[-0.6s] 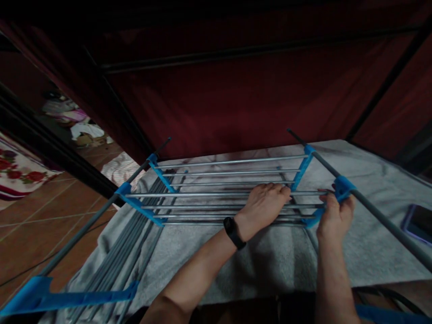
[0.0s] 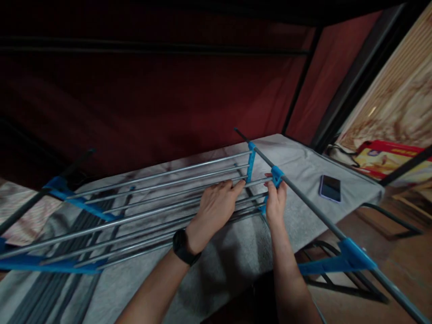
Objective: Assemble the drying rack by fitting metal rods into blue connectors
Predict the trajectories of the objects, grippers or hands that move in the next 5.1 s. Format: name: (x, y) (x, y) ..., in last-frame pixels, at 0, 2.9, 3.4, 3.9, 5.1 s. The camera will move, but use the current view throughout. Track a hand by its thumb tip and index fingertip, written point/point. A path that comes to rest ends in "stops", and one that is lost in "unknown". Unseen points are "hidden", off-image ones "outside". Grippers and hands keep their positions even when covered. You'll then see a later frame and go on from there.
drying rack frame with blue connectors: (182, 193) (180, 202) (170, 208) (173, 204) (154, 212)
silver metal rod: (182, 201) (185, 206) (178, 209) (169, 213) (152, 220)
left hand: (236, 193)/(243, 186) (230, 195)/(238, 188) (149, 236)/(155, 218) (33, 254)/(26, 246) (0, 268)/(35, 249)
right hand: (271, 183)/(270, 175) (266, 184)/(270, 177) (237, 201)/(235, 202) (203, 209)/(206, 200) (200, 211)/(210, 209)

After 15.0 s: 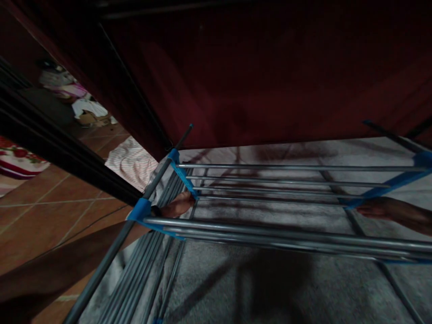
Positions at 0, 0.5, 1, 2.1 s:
drying rack frame with blue connectors: hidden hidden (292, 211) (275, 214)

